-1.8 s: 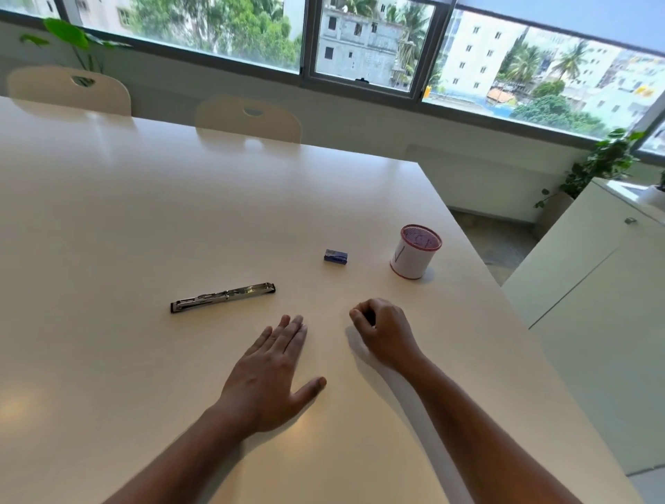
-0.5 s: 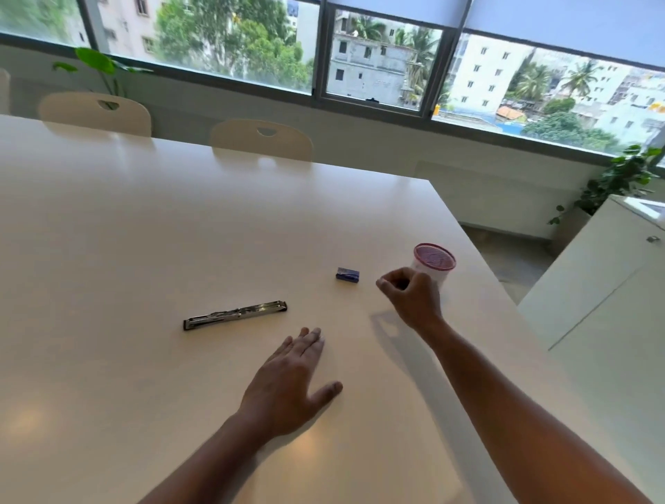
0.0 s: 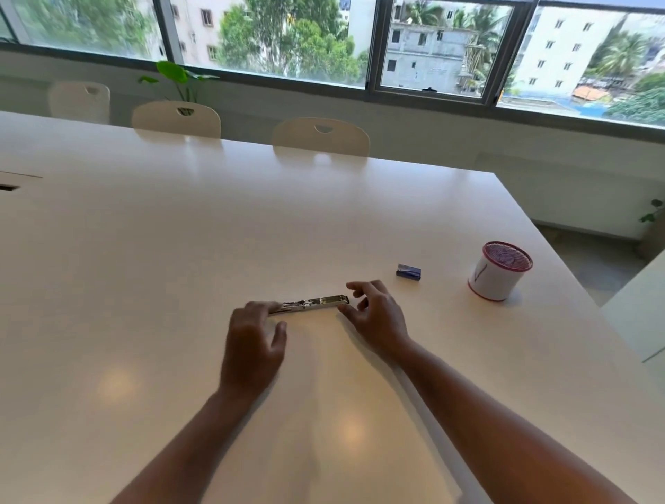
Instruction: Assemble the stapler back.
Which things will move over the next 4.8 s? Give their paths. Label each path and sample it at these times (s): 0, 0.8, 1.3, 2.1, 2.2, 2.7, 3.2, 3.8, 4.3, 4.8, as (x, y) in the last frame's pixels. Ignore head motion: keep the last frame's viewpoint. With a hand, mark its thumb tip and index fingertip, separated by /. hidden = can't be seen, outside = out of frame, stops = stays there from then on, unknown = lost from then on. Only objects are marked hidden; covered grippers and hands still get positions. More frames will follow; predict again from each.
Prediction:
silver metal stapler: (299, 306) (327, 320) (417, 388) (417, 414) (393, 410) (470, 421) (461, 419) (407, 412) (472, 420) (384, 412)
left hand: (278, 326)/(277, 309) (284, 330)/(287, 321) (363, 390)/(369, 377) (375, 420)/(374, 397) (373, 419)/(373, 401) (368, 415)/(371, 405) (359, 411)/(370, 406) (376, 420)/(372, 408) stops
right hand: (340, 305)/(347, 285) (366, 321)/(363, 314) (463, 401)/(459, 390) (435, 403)/(436, 406) (399, 399)/(404, 404) (371, 400)/(387, 406) (366, 395)/(372, 388) (388, 405)/(379, 400) (366, 398)/(376, 389) (366, 403)/(371, 396)

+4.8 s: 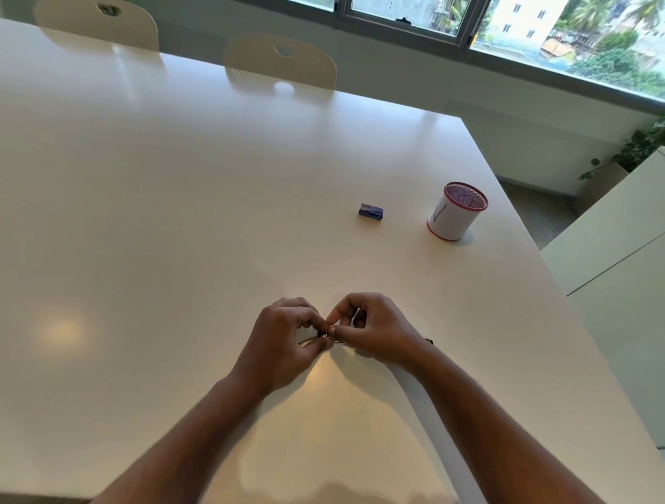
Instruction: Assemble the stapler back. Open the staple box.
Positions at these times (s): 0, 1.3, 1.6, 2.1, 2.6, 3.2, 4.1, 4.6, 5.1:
silver metal stapler: (343, 339) (359, 338) (365, 339) (376, 340) stops
small blue staple box: (371, 212) (371, 212) (371, 212) (371, 212) (371, 212) (370, 211) (354, 264) (353, 279) (351, 275)
left hand: (334, 345)/(331, 332) (332, 344)/(329, 334) (334, 347)/(330, 330) (349, 306)/(340, 299) (363, 236)/(351, 220) (360, 217)/(359, 202) (333, 267)/(340, 258) (338, 282)/(340, 273) (328, 273)/(335, 268)
right hand: (326, 331)/(330, 325) (370, 336)/(372, 334) (375, 333)/(374, 324) (389, 277)/(382, 284) (391, 236)/(393, 229) (376, 215)/(382, 206) (363, 277)/(367, 252) (373, 280)/(370, 264) (376, 273)/(370, 264)

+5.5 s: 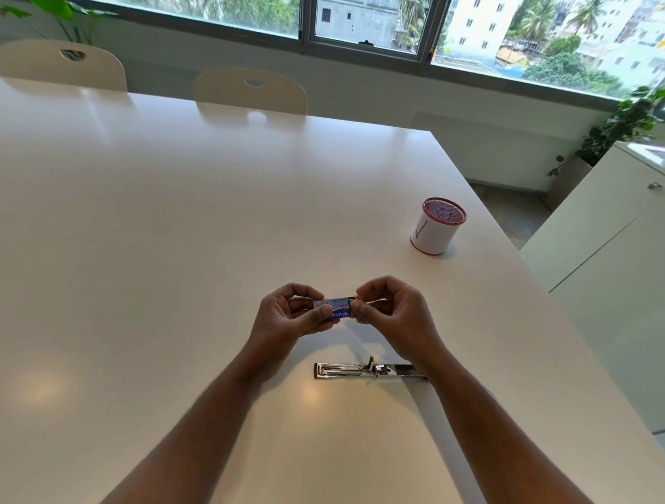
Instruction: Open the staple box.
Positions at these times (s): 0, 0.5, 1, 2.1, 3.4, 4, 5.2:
small blue staple box: (335, 309) (334, 305) (335, 307) (336, 305) (329, 306) (331, 299) (368, 242)
short strip of silver staples: hidden hidden hidden hidden (367, 289) (368, 293) (380, 274)
left hand: (327, 310)/(321, 300) (327, 308)/(319, 299) (329, 310)/(320, 300) (327, 310)/(319, 300) (326, 309)/(319, 300) (330, 313)/(330, 288) (358, 241)/(358, 225)
right hand: (353, 305)/(360, 296) (357, 305)/(360, 305) (349, 303)/(356, 308) (369, 302)/(373, 301) (370, 291)/(364, 292) (373, 296)/(372, 291) (381, 277)/(384, 272)

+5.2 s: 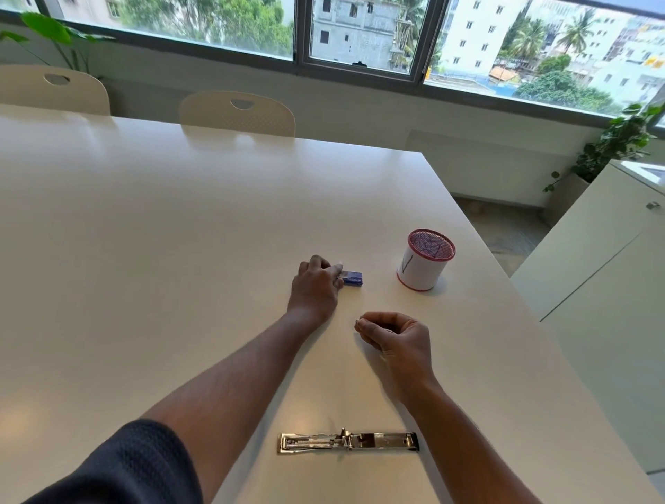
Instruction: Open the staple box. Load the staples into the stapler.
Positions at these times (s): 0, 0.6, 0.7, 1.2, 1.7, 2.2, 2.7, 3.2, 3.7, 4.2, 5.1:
silver metal stapler: (348, 442) (348, 442) (348, 442) (348, 442) (348, 442) (338, 440) (337, 440) (335, 439) (334, 440) (337, 440) (325, 446)
short strip of silver staples: (359, 320) (354, 328) (348, 332) (315, 393) (314, 434) (319, 445) (319, 443) (318, 443) (320, 442) (323, 444) hidden
left hand: (339, 278)/(339, 259) (321, 285)/(318, 268) (316, 304)/(320, 294) (313, 402)/(308, 394) (308, 444)/(301, 425) (302, 462)/(297, 433) (299, 456)/(296, 434) stops
right hand: (360, 323)/(364, 317) (357, 331)/(359, 319) (351, 338)/(355, 325) (319, 403)/(322, 385) (314, 436)/(316, 428) (322, 448)/(322, 439) (333, 448)/(329, 426) (324, 449)/(314, 401) (332, 453)/(318, 425) (342, 451)/(344, 449) (298, 476)/(293, 438)

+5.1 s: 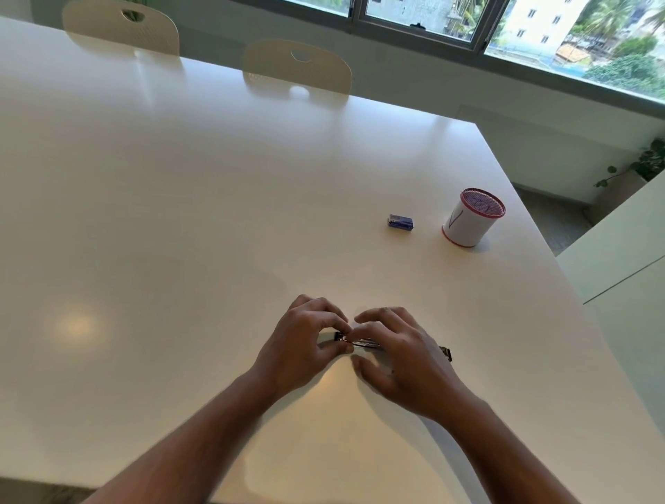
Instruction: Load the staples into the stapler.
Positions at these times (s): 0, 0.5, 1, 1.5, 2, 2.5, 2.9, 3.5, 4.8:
silver metal stapler: (374, 345) (387, 343) (374, 342) (381, 345) (392, 345) (391, 343) (369, 338) (367, 344) (403, 341)
left hand: (353, 347)/(354, 330) (355, 348)/(352, 331) (352, 347)/(351, 331) (353, 347)/(351, 331) (352, 347)/(350, 333) (353, 347)/(351, 332) (355, 347)/(351, 325) (353, 346)/(348, 331) (394, 355)/(391, 321)
right hand: (355, 357)/(350, 333) (391, 352)/(405, 331) (381, 358)/(379, 341) (388, 360)/(385, 344) (429, 359)/(426, 347) (412, 346)/(419, 317) (367, 345)/(380, 303) (365, 353)/(365, 326) (402, 344)/(404, 327)

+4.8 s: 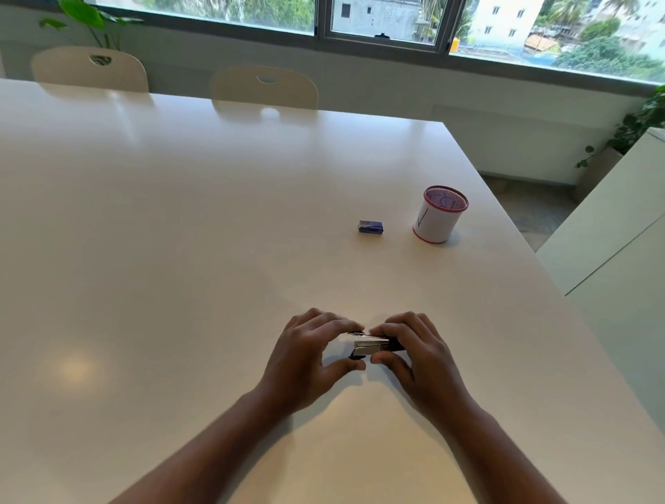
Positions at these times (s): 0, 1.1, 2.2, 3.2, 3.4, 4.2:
silver metal stapler: (372, 345) (378, 339) (385, 327) (373, 331) stops
left hand: (366, 360)/(360, 327) (358, 342)/(356, 336) (344, 313)/(348, 318) (355, 301)/(361, 302) (359, 296)/(363, 297) (347, 276)/(336, 248)
right hand: (373, 348)/(376, 331) (386, 347)/(383, 327) (391, 337)/(388, 319) (366, 303)/(369, 300) (367, 297)/(370, 297) (422, 222)/(423, 225)

